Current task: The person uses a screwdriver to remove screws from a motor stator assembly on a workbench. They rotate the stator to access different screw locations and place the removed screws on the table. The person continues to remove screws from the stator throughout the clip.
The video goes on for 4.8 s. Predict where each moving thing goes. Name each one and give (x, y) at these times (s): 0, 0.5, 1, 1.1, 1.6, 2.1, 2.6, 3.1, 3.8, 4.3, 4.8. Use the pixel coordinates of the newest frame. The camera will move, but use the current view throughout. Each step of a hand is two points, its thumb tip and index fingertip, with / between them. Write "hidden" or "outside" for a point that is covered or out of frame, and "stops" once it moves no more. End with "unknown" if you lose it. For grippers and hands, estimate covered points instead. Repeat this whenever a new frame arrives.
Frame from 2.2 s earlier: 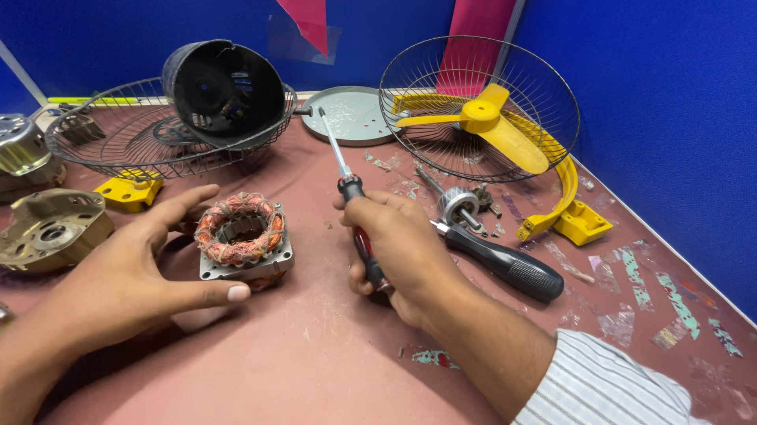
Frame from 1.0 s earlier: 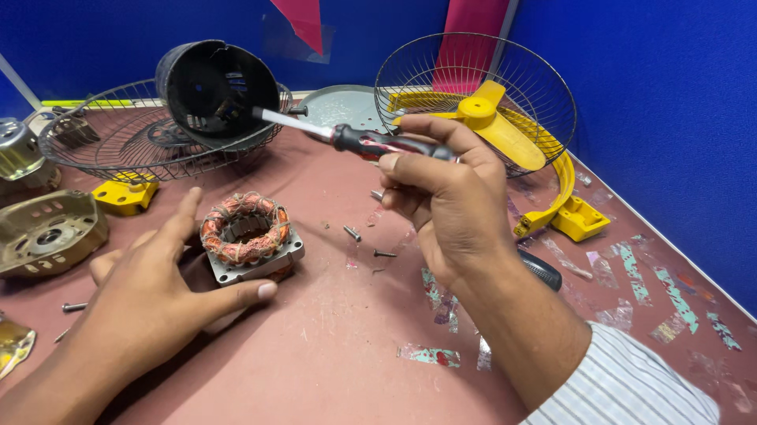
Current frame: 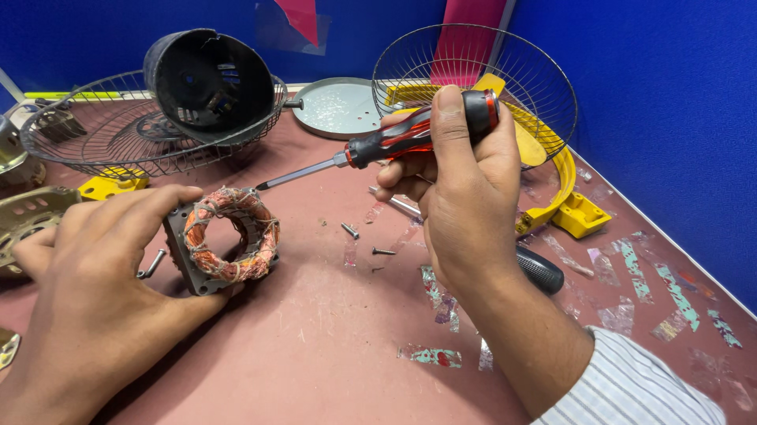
red and black screwdriver: (381, 144) (374, 145) (374, 151) (372, 150) (368, 140) (374, 142) (373, 149) (373, 152) stops
right hand: (455, 97)/(440, 109) (430, 112)/(434, 97) (400, 120)/(441, 94) (408, 128)/(442, 88) (393, 120)/(419, 90) (411, 116)/(437, 76) (388, 129)/(430, 86) (391, 133)/(429, 93) (391, 133)/(426, 97) stops

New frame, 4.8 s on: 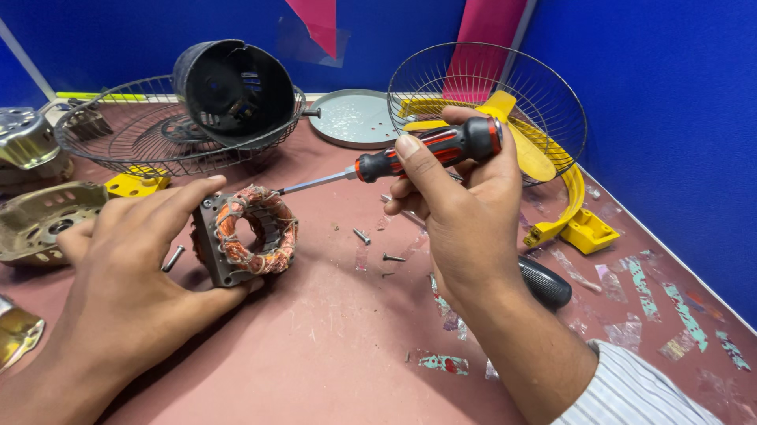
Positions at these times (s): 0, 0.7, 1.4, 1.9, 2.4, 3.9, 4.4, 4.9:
red and black screwdriver: (388, 163) (393, 163) (391, 164) (393, 164) (390, 161) (398, 155) (394, 158) (408, 168)
copper-wound motor stator: (245, 235) (245, 233) (247, 235) (246, 237) (244, 237) (233, 237) (247, 243) (254, 250)
long silver screw: hidden hidden hidden hidden hidden (262, 195) (286, 206) (309, 239)
left hand: (246, 294)/(218, 182) (236, 299)/(215, 194) (234, 301)/(217, 194) (232, 301)/(215, 194) (225, 292)/(215, 191) (187, 278)/(227, 208) (204, 283)/(233, 216) (190, 275)/(244, 232)
right hand: (410, 144)/(442, 114) (416, 161)/(455, 107) (413, 153)/(454, 110) (415, 155)/(458, 108) (414, 132)/(456, 88) (446, 138)/(484, 110) (439, 137)/(473, 110) (451, 143)/(490, 110)

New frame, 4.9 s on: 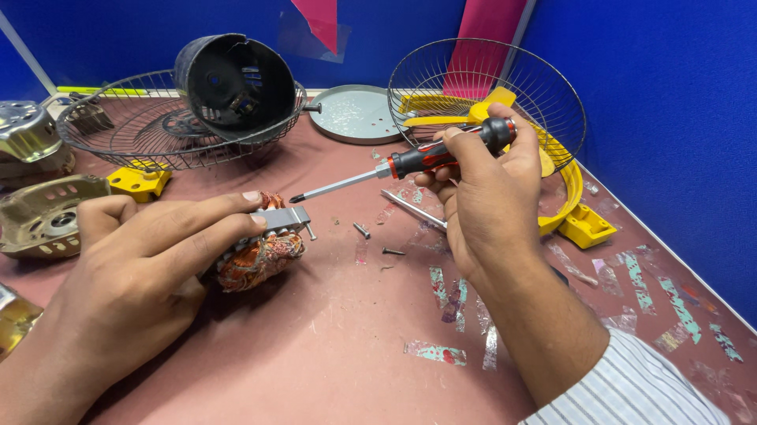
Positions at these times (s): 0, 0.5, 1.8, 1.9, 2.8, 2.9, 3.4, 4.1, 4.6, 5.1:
red and black screwdriver: (408, 162) (415, 152) (394, 152) (393, 152) (376, 154) (375, 153) (378, 154) (373, 154) stops
copper-wound motor stator: (255, 242) (230, 229) (172, 214) (166, 211) (176, 215) (178, 216) (179, 216) (178, 209) stops
long silver screw: (310, 231) (338, 270) stops
left hand: (192, 266)/(245, 224) (208, 282)/(199, 181) (103, 179)/(160, 200) (95, 178)/(170, 188) (114, 184)/(180, 201) (108, 173)/(157, 222) (112, 179)/(167, 214) (109, 171)/(187, 177) (125, 178)/(190, 179) (119, 172)/(170, 195)
right hand: (452, 136)/(490, 104) (463, 128)/(501, 102) (457, 128)/(480, 100) (455, 128)/(478, 95) (438, 141)/(459, 106) (437, 140)/(458, 105) (441, 138)/(462, 103) (424, 142)/(451, 104) (430, 133)/(447, 114) (425, 155)/(457, 106)

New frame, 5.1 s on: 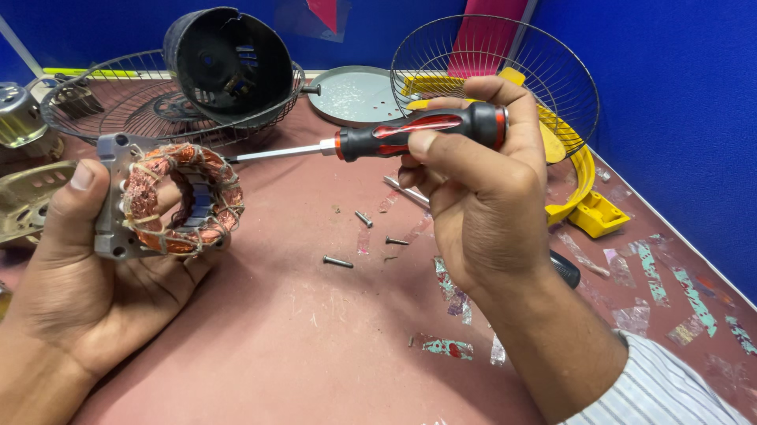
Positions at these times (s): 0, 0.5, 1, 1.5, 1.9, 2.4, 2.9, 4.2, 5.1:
red and black screwdriver: (370, 141) (360, 143) (328, 171) (351, 178) (360, 182) (345, 215) (346, 208) (349, 216) (349, 222)
copper-wound motor stator: (169, 198) (153, 195) (137, 191) (201, 238) (204, 225) (184, 248) (187, 251) stops
left hand: (95, 157)/(155, 183) (71, 154)/(163, 158) (70, 165)/(151, 149) (210, 296)/(156, 154) (211, 275)/(173, 160) (196, 308)/(103, 134) (177, 288)/(150, 171) (147, 254)/(142, 188) (154, 257)/(148, 187)
right hand: (433, 139)/(469, 84) (422, 165)/(466, 86) (364, 209)/(363, 149) (404, 191)/(381, 154) (415, 197)/(390, 163) (389, 222)/(370, 193) (385, 217)/(369, 181) (365, 245)/(374, 201) (398, 231)/(385, 200)

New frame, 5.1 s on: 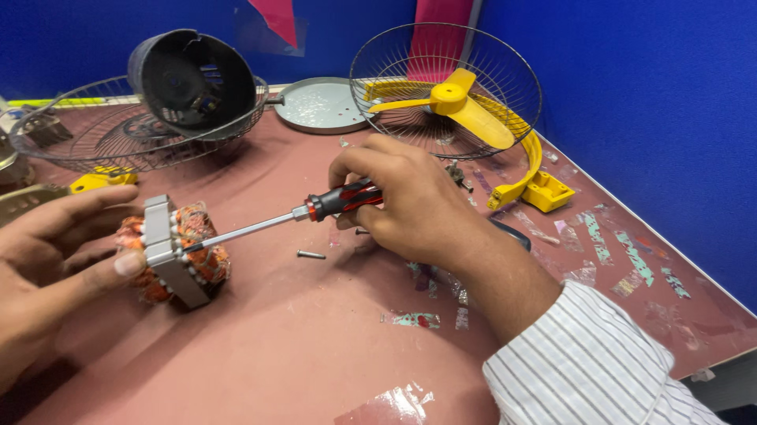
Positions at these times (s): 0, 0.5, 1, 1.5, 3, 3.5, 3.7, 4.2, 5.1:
red and black screwdriver: (313, 208) (318, 215) (322, 217) (330, 227) (344, 213) (339, 208) stops
copper-wound motor stator: (173, 251) (184, 258) (178, 265) (191, 273) (200, 243) (196, 244) (198, 245) (208, 249) (204, 259)
left hand: (138, 258)/(127, 195) (147, 263)/(155, 197) (149, 278)/(155, 216) (151, 277)/(176, 218) (179, 272)/(183, 198) (164, 273)/(175, 193) (164, 265)/(180, 195) (178, 272)/(186, 199) (170, 275)/(176, 207)
right hand: (359, 213)/(344, 186) (337, 229)/(336, 205) (358, 222)/(349, 198) (354, 242)/(351, 211) (378, 219)/(363, 185) (380, 218)/(356, 178) (381, 214)/(355, 173) (378, 209)/(367, 176) (379, 210)/(369, 180)

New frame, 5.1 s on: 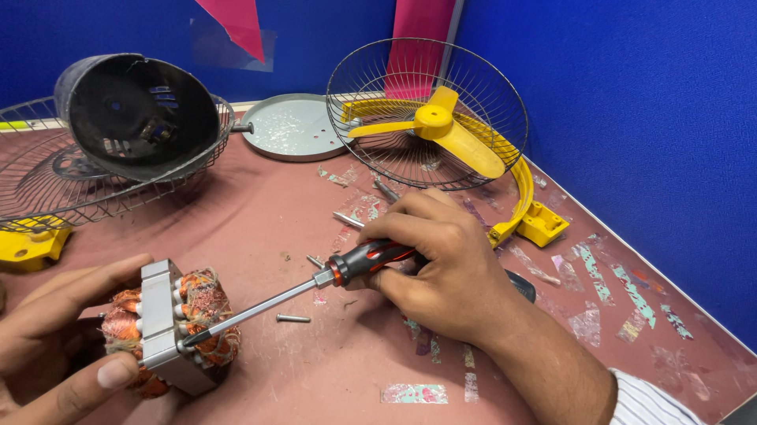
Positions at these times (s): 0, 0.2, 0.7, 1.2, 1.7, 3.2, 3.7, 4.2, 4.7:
left hand: (129, 355)/(134, 267) (131, 354)/(135, 265) (127, 355)/(134, 267) (131, 357)/(135, 269) (133, 357)/(135, 268) (146, 355)/(139, 267) (150, 364)/(147, 272) (130, 371)/(152, 275) (152, 397)/(152, 272)
right hand: (378, 270)/(367, 237) (378, 272)/(366, 239) (404, 272)/(361, 238) (409, 266)/(373, 238) (406, 264)/(362, 239) (395, 269)/(365, 240) (370, 288)/(368, 248) (374, 284)/(365, 247) (400, 281)/(366, 243)

